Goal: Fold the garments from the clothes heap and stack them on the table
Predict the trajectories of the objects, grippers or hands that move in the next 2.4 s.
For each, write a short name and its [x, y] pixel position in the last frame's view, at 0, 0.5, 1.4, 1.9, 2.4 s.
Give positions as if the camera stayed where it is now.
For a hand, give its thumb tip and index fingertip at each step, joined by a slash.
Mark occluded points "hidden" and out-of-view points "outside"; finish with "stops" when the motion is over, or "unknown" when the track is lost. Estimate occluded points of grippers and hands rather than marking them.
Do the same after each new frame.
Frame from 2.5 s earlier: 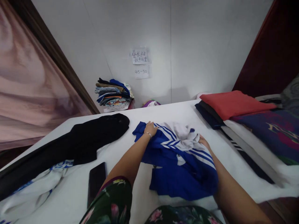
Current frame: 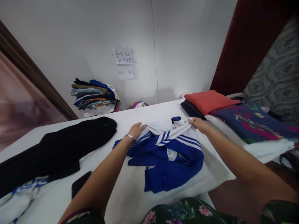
blue and white track jacket: [166, 152] [160, 121] [160, 132] [161, 148] [161, 148]
left hand: [145, 124]/[144, 126] [126, 91]/[125, 93] [117, 89]/[113, 90] [140, 148]/[139, 146] [144, 170]/[140, 165]
right hand: [187, 122]/[187, 122] [200, 81]/[202, 79] [189, 70]/[190, 68] [184, 133]/[182, 131] [197, 148]/[194, 146]

